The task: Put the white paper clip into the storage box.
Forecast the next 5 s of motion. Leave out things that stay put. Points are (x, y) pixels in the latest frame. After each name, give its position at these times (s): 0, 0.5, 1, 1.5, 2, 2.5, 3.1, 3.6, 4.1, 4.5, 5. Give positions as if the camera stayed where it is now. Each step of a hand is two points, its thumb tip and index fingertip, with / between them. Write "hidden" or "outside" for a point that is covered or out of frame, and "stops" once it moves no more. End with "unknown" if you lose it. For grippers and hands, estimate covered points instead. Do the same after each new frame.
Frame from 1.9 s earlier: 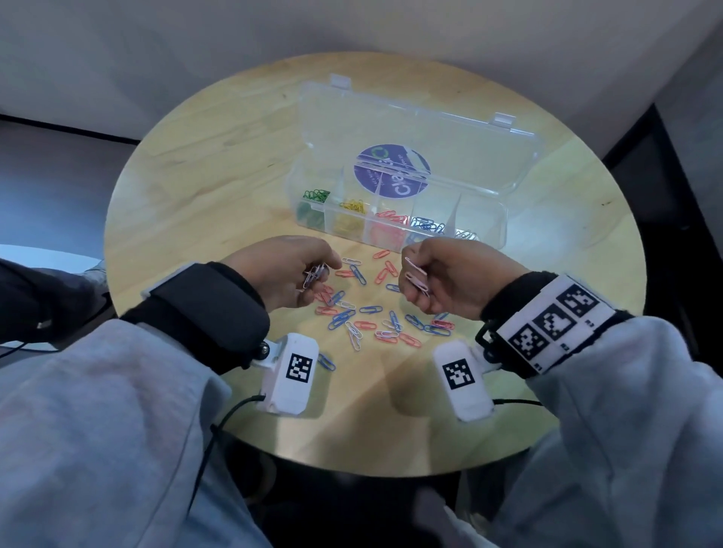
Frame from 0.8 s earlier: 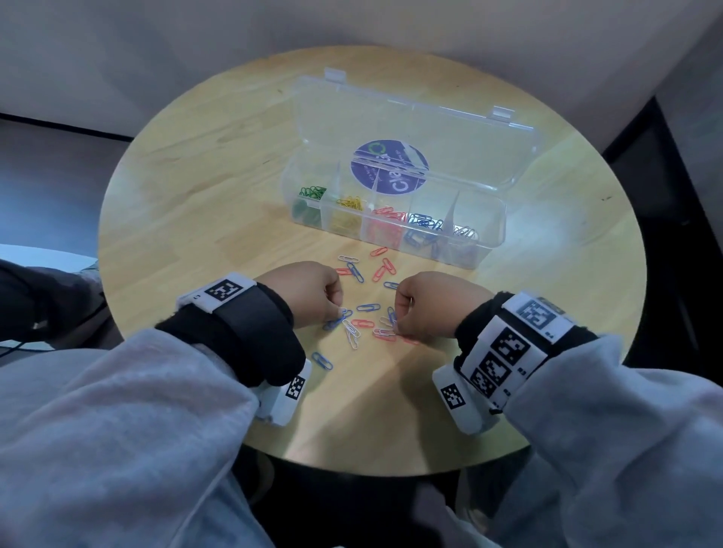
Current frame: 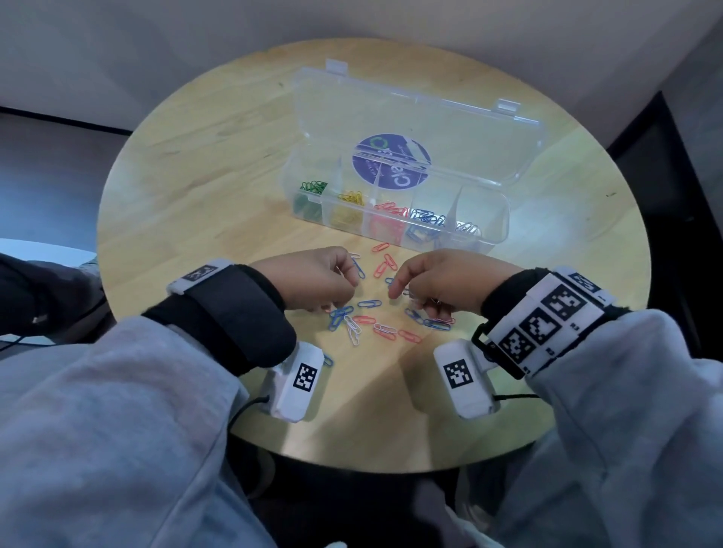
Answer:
bunch of white paper clips: hidden (351, 311) (329, 292) (303, 270) (273, 246) (245, 240) (274, 239) (319, 241) (435, 202) hidden hidden
bunch of white paper clips: hidden (412, 297) (413, 286) (414, 275) (415, 264) hidden hidden (460, 273) (515, 231) (570, 282) (579, 275)
left hand: (349, 295)/(356, 287) (359, 334)/(364, 322) (351, 333)/(349, 329) (348, 320)/(340, 319) (290, 224)/(287, 226) (264, 234)/(250, 223) (280, 198)/(288, 216) (310, 185)/(343, 215) (439, 144)/(467, 180) (497, 319)/(487, 315) (499, 366)/(485, 354)
right hand: (421, 293)/(400, 300) (398, 326)/(398, 322) (384, 338)/(392, 334) (406, 312)/(409, 306) (407, 250)/(398, 251) (351, 253)/(349, 243) (347, 285)/(356, 280) (441, 258)/(442, 243) (508, 208)/(503, 201) (543, 262)/(545, 257) (576, 272)/(558, 252)

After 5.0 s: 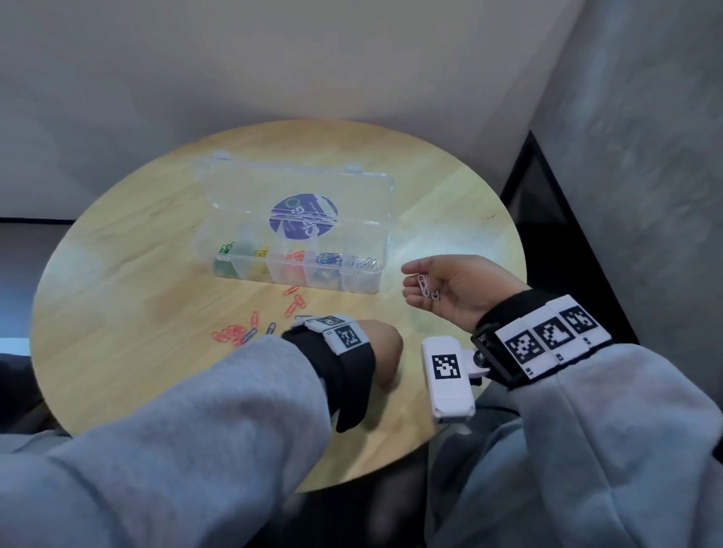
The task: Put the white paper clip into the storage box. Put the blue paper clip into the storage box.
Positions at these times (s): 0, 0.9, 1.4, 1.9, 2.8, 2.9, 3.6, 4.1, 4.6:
left hand: (394, 377)/(387, 369) (349, 227)/(367, 223) (301, 287)/(319, 282) (324, 356)/(327, 343) (305, 331)/(303, 326) (310, 329)/(311, 323) (333, 333)/(329, 333) (333, 358)/(327, 355) (243, 324)/(234, 308)
right hand: (428, 285)/(407, 270) (386, 235)/(379, 227) (358, 292)/(359, 291) (345, 343)/(341, 323) (358, 335)/(348, 338) (355, 334)/(353, 339) (355, 303)/(356, 310) (344, 307)/(347, 308) (302, 326)/(306, 321)

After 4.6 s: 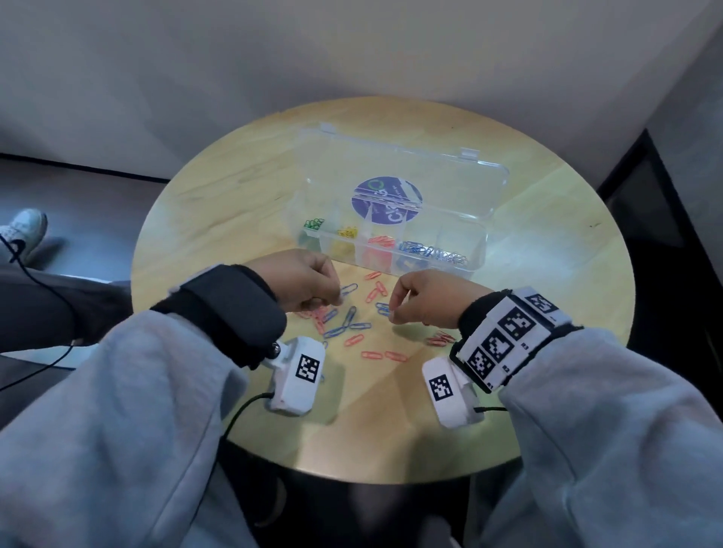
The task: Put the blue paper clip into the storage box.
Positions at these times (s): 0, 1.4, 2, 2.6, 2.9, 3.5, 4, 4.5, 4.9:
bunch of blue paper clips: (346, 290) hidden (315, 303) hidden hidden hidden hidden hidden (312, 334)
bunch of blue paper clips: hidden hidden hidden (388, 315) (384, 299) hidden hidden hidden (366, 313)
left hand: (333, 305)/(331, 288) (331, 338)/(329, 334) (319, 295)/(314, 287) (323, 318)/(311, 321) (317, 344)/(316, 335) (327, 364)/(321, 344) (326, 372)/(327, 361) (322, 368)/(321, 362) (321, 332)/(310, 334)
right hand: (389, 315)/(391, 310) (382, 328)/(385, 312) (393, 347)/(396, 342) (375, 304)/(368, 308) (359, 316)/(364, 308) (365, 323)/(357, 316) (363, 328)/(359, 327) (371, 340)/(369, 340) (367, 324)/(357, 315)

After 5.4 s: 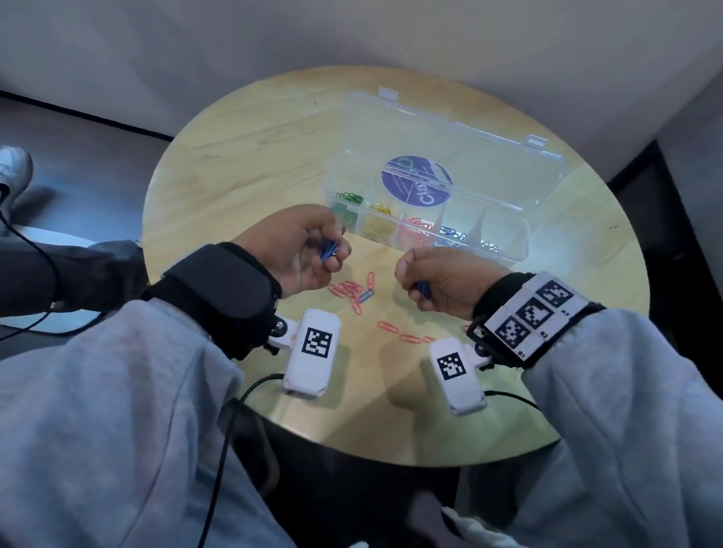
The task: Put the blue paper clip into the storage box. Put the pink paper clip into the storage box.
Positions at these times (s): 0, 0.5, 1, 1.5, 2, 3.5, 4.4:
bunch of blue paper clips: (329, 251) (310, 244) (346, 240) (407, 214) (463, 231) hidden hidden
bunch of blue paper clips: (424, 289) (441, 289) (460, 288) (488, 227) (468, 232) hidden hidden
left hand: (340, 240)/(332, 234) (318, 196)/(326, 218) (337, 189)/(370, 215) (405, 153)/(436, 194) (469, 135)/(472, 186) (347, 302)/(350, 293) (363, 288)/(371, 277)
right hand: (400, 281)/(403, 277) (378, 300)/(371, 301) (431, 284)/(438, 273) (487, 201)/(478, 199) (520, 182)/(477, 208) (474, 332)/(476, 335) (456, 312)/(450, 312)

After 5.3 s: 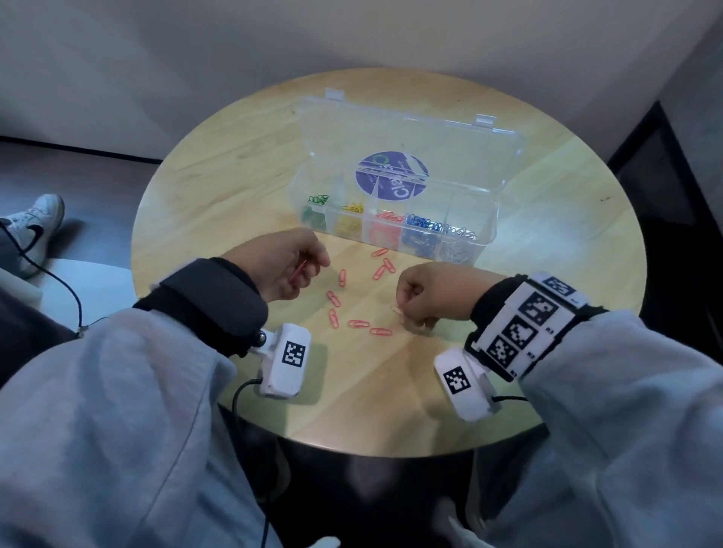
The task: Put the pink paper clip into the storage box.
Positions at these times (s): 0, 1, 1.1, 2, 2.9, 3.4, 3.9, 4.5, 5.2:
bunch of pink paper clips: (299, 269) hidden hidden hidden hidden (308, 259) (313, 256) (318, 253) hidden
bunch of pink paper clips: hidden hidden hidden (415, 298) hidden hidden (421, 274) (412, 277) (403, 280)
left hand: (320, 256)/(323, 264) (328, 297)/(322, 291) (328, 288)/(317, 278) (341, 318)/(352, 309) (339, 293)/(337, 286) (341, 245)/(328, 245) (353, 277)/(336, 272) (327, 257)/(329, 255) (383, 280)/(373, 271)
right hand: (407, 313)/(402, 312) (355, 327)/(357, 323) (355, 327)/(360, 319) (403, 294)/(393, 288) (384, 341)/(380, 328) (394, 338)/(396, 336) (411, 267)/(397, 267) (389, 274)/(391, 270) (416, 282)/(400, 271)

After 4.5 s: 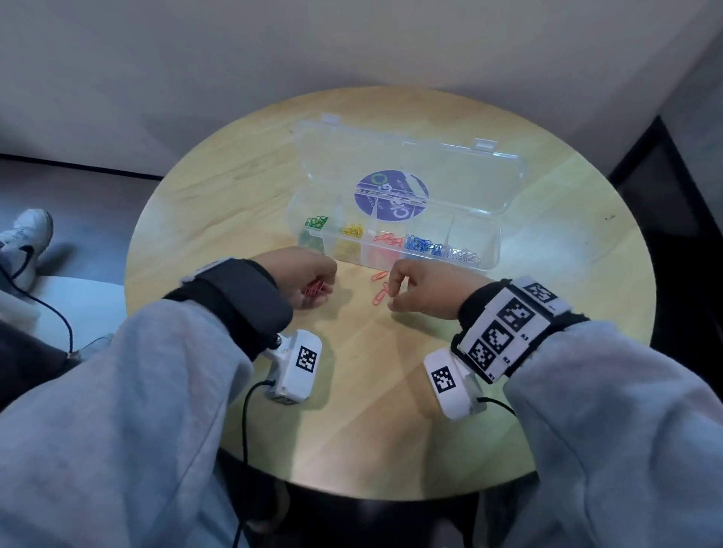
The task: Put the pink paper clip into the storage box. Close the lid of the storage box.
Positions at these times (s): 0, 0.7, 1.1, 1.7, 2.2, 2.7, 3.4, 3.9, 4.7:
clear plastic storage box with lid: (400, 209) (400, 209) (400, 209) (400, 209) (400, 209) (398, 211) (389, 246) (387, 253) (385, 271)
bunch of pink paper clips: (314, 289) hidden hidden hidden hidden (385, 239) (385, 239) (385, 239) hidden
bunch of pink paper clips: (414, 303) (404, 306) (403, 317) (414, 305) (441, 247) (437, 241) (385, 274) (385, 274) hidden
left hand: (325, 283)/(327, 282) (383, 306)/(373, 296) (381, 306)/(384, 293) (378, 273)/(370, 269) (399, 220)/(401, 211) (336, 236)/(350, 235) (340, 281)/(351, 277) (333, 174)/(323, 115) (314, 279)/(329, 251)
right hand: (389, 301)/(391, 296) (417, 308)/(401, 296) (408, 313)/(406, 309) (418, 310)/(430, 308) (442, 262)/(447, 253) (429, 244)/(432, 237) (397, 251)/(378, 249) (447, 198)/(465, 118) (458, 299)/(430, 273)

